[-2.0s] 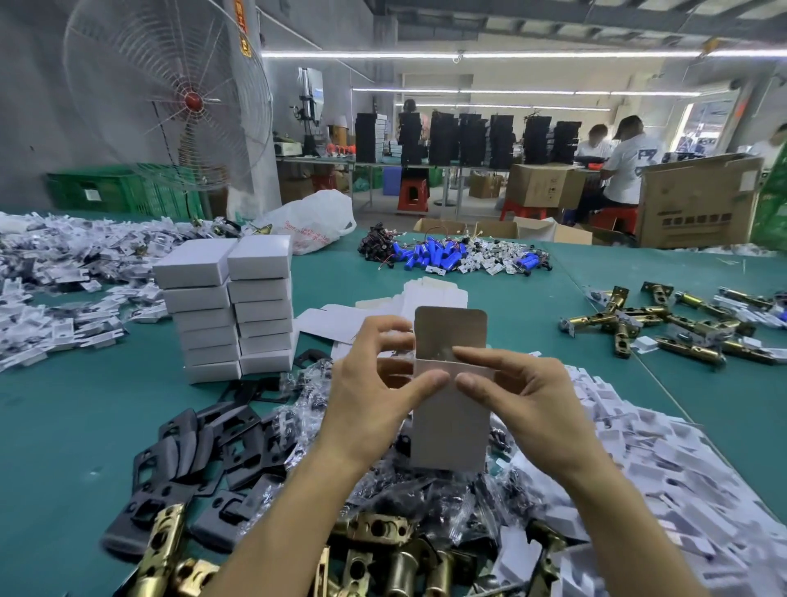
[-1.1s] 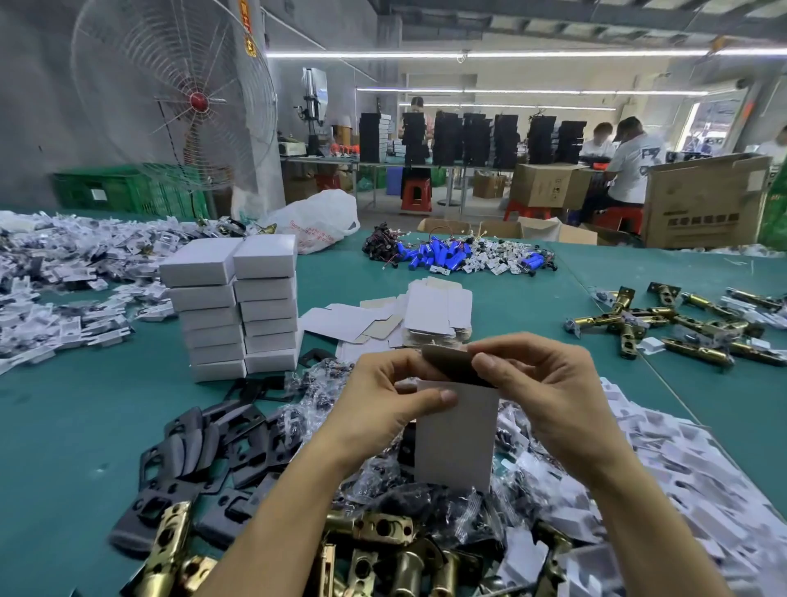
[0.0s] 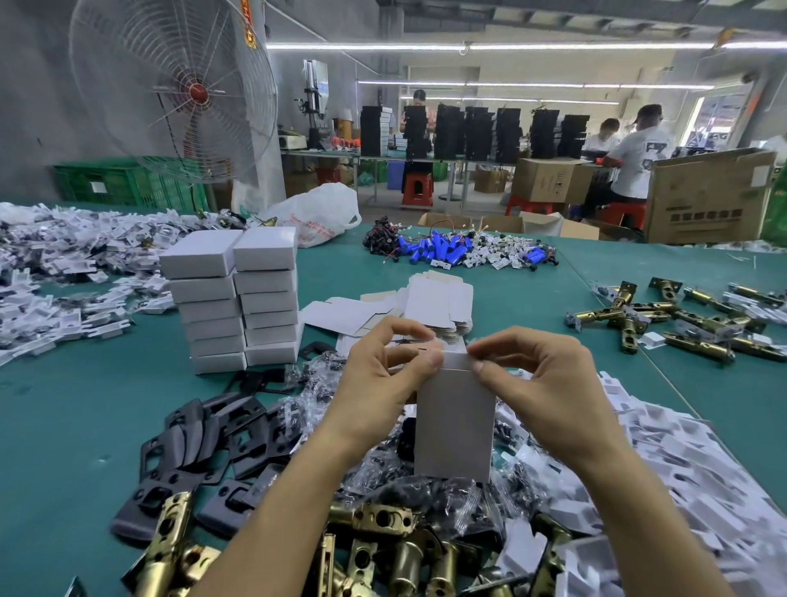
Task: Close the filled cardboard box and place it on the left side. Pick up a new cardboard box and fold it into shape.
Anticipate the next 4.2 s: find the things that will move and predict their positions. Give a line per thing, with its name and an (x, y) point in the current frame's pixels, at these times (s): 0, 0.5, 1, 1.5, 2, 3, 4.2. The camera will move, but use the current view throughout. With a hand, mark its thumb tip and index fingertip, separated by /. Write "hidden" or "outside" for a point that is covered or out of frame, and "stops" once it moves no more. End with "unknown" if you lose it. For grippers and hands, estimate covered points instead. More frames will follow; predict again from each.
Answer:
white cardboard box: (455, 418) (452, 420) (472, 343) (403, 327) (204, 211) (203, 231) (203, 231)
left hand: (443, 354)/(437, 345) (455, 396)/(437, 371) (447, 350)/(422, 327) (363, 314)/(359, 321) (207, 222)/(177, 211) (305, 271)/(305, 272) (428, 323)/(418, 319)
right hand: (472, 364)/(466, 356) (471, 392)/(460, 369) (501, 337)/(510, 310) (435, 347)/(461, 310) (424, 373)/(415, 360) (444, 390)/(441, 385) (453, 404)/(447, 415)

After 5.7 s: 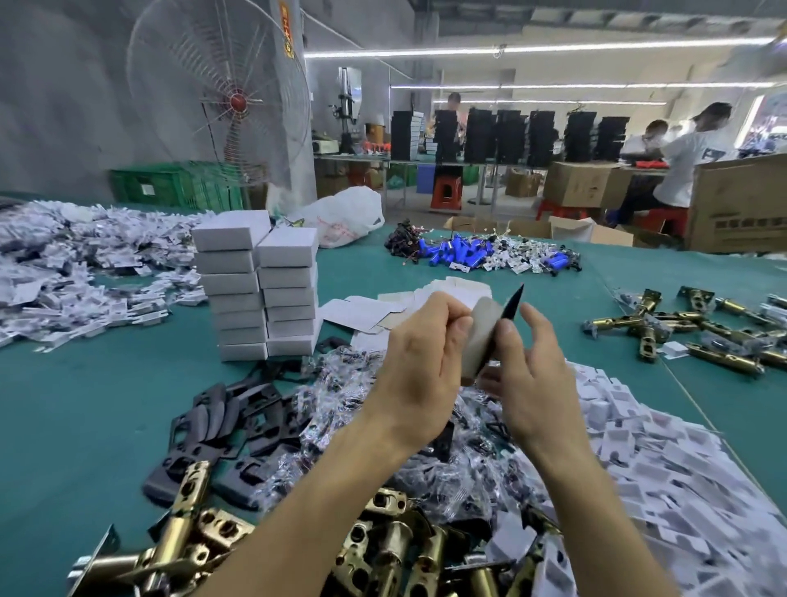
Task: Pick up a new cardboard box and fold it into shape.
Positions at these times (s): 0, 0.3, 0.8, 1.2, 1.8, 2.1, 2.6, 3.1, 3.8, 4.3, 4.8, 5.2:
white cardboard box: (486, 335) (514, 349) (425, 350) (410, 343) (452, 323) (455, 331) (444, 338) (446, 340) (428, 329) (430, 329) (439, 313) (332, 287)
left hand: (464, 314)/(468, 329) (492, 341)/(489, 359) (437, 289)/(423, 316) (446, 303)/(366, 275) (479, 353)/(450, 319) (480, 366)/(451, 325) (472, 364)/(427, 275) (469, 367)/(428, 302) (455, 341)/(417, 292) (476, 358)/(422, 293) (394, 280)/(483, 336) (395, 287)/(348, 285)
right hand: (496, 315)/(517, 296) (528, 352)/(544, 297) (438, 378)/(421, 298) (480, 377)/(436, 319) (433, 346)/(430, 344) (436, 348)/(431, 329) (457, 312)/(464, 307) (451, 329)/(462, 328) (398, 356)/(385, 319) (418, 354)/(416, 322) (445, 346)/(457, 283) (406, 427)/(419, 429)

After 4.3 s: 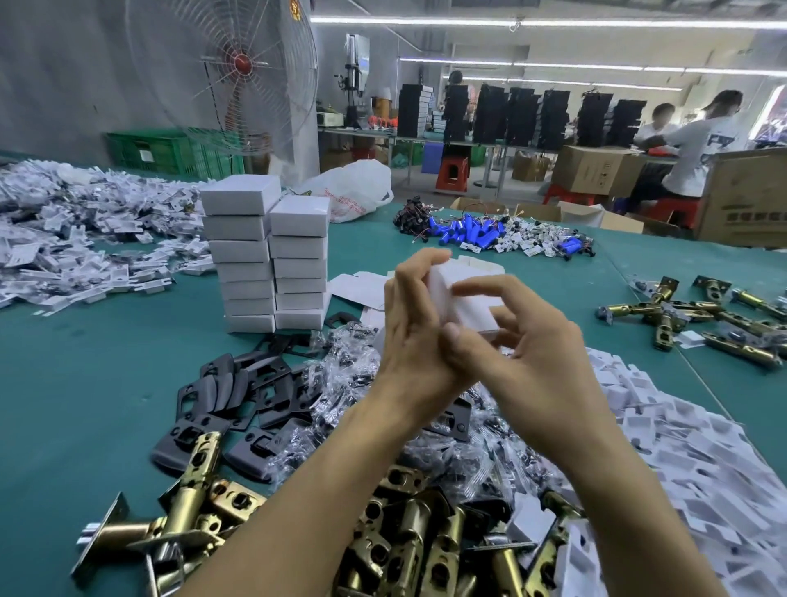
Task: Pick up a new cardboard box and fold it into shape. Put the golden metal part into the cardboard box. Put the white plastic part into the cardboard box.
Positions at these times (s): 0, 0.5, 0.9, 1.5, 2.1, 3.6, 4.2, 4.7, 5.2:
white cardboard box: (460, 304) (470, 287) (352, 257) (365, 239) (357, 234) (502, 331) (444, 290) (426, 274) (402, 255)
golden metal door latch: (402, 480) (402, 480) (402, 480) (377, 474) (378, 470) (570, 277) (452, 283) (430, 278) hidden
left hand: (504, 336)/(453, 265) (421, 250)/(509, 314) (422, 258)/(367, 256) (439, 273)/(350, 240) (445, 262)/(343, 229) (510, 374)/(491, 284) (498, 331)/(452, 269) (493, 323)/(431, 266) (470, 300)/(435, 266)
right hand: (446, 329)/(449, 294) (476, 322)/(497, 253) (425, 405)/(439, 408) (396, 450)/(398, 438) (374, 471)/(392, 448) (544, 274)/(548, 267) (599, 248)/(580, 281) (574, 394)/(555, 388) (536, 428)/(546, 427)

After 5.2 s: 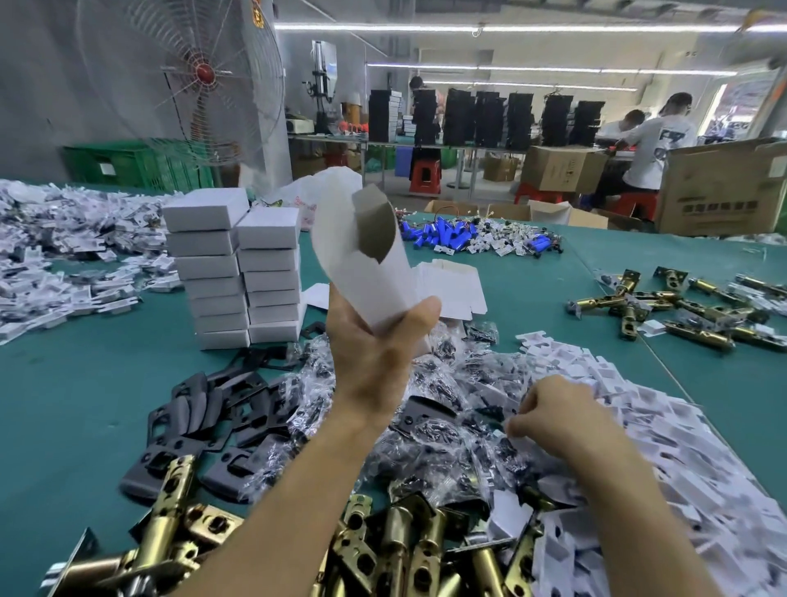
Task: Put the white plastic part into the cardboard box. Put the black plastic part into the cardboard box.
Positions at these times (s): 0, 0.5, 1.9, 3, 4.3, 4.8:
white cardboard box: (370, 265) (401, 269) (462, 290) (405, 284) stops
white plastic part: hidden (500, 400) (515, 254) hidden hidden hidden
black plastic plate: (429, 414) (429, 414) (429, 414) (429, 414) (451, 406) (465, 391)
left hand: (437, 307)/(404, 274) (440, 293)/(394, 276) (471, 329)/(457, 290) (416, 299)/(396, 289) (416, 294)/(406, 290) (415, 291)/(407, 287)
right hand: (513, 425)/(522, 423) (513, 411)/(515, 426) (526, 254)/(522, 219) (468, 373)/(461, 364) (460, 409)/(466, 404) (469, 402)/(458, 382)

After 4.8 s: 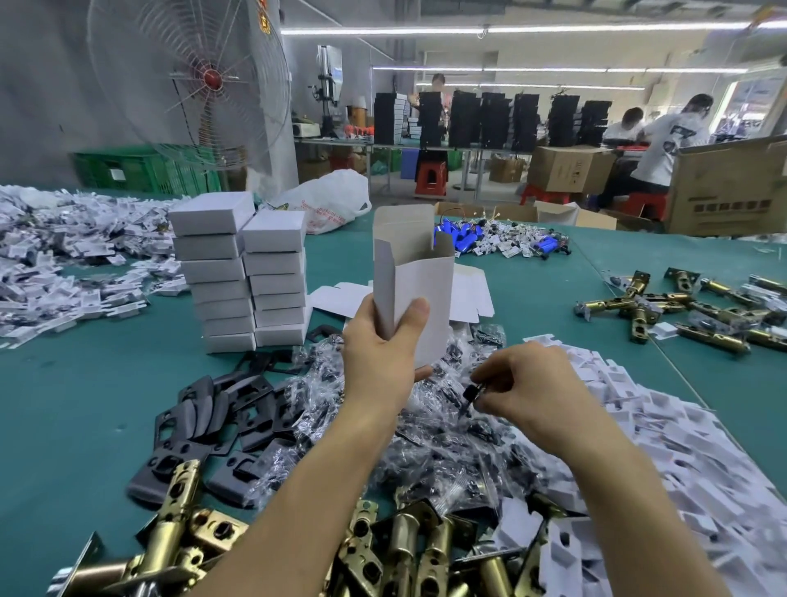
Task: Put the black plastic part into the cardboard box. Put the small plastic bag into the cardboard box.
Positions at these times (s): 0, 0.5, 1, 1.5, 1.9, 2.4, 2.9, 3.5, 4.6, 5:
white cardboard box: (414, 286) (442, 302) (498, 341) (495, 341) (436, 281) (448, 301) (493, 337) (492, 346) (475, 355) (467, 385)
black plastic plate: (472, 395) (552, 258) (507, 302) (516, 322) hidden hidden hidden hidden hidden hidden
small clear plastic bag of screws: hidden hidden hidden hidden hidden (487, 408) (512, 284) (508, 318) (478, 305) (459, 328)
left hand: (421, 294)/(412, 290) (443, 317)/(434, 301) (495, 368)/(496, 322) (495, 373)/(497, 330) (458, 296)/(440, 282) (458, 316)/(444, 301) (494, 361)/(488, 329) (494, 363)/(493, 331) (475, 332)/(472, 319) (469, 349)/(455, 310)
right hand: (476, 406)/(464, 386) (573, 262)/(580, 247) (533, 303)/(509, 280) (526, 317)/(481, 311) (522, 340)/(502, 328) (494, 404)/(474, 400) (537, 281)/(522, 252) (508, 325)/(474, 317) (499, 340)/(491, 321) (482, 360)/(470, 339)

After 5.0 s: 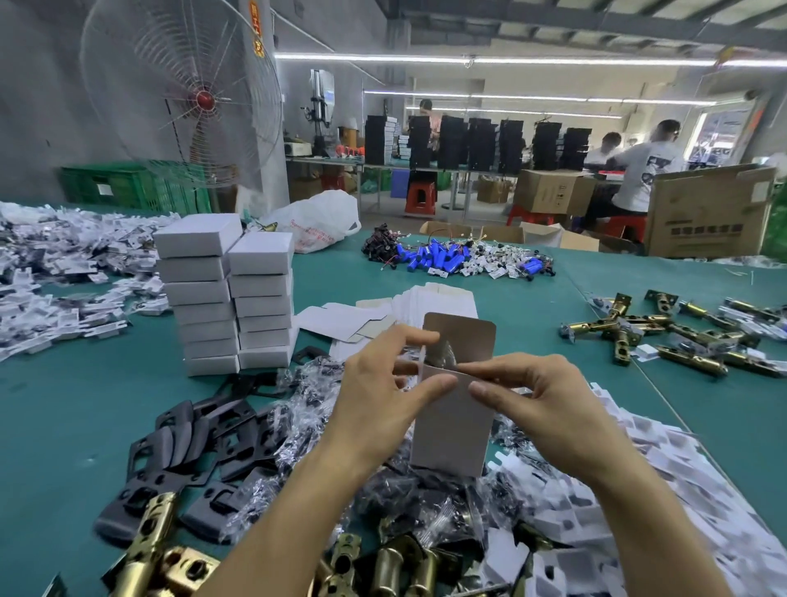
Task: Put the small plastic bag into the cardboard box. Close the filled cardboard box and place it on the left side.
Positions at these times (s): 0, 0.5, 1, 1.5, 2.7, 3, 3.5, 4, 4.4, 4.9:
left hand: (454, 375)/(440, 336) (463, 383)/(460, 366) (462, 379)/(445, 382) (459, 391)/(444, 369) (444, 389)/(439, 353) (446, 391)/(444, 357) (442, 393)/(440, 349) (446, 385)/(443, 352) (447, 395)/(437, 354) (449, 422)/(441, 392)
right hand: (467, 386)/(455, 366) (461, 390)/(444, 377) (468, 383)/(465, 387) (477, 363)/(466, 364) (472, 379)/(473, 380) (482, 381)/(477, 386) (464, 372)/(451, 367) (474, 379)/(447, 367) (466, 374)/(452, 368) (471, 380)/(446, 374)

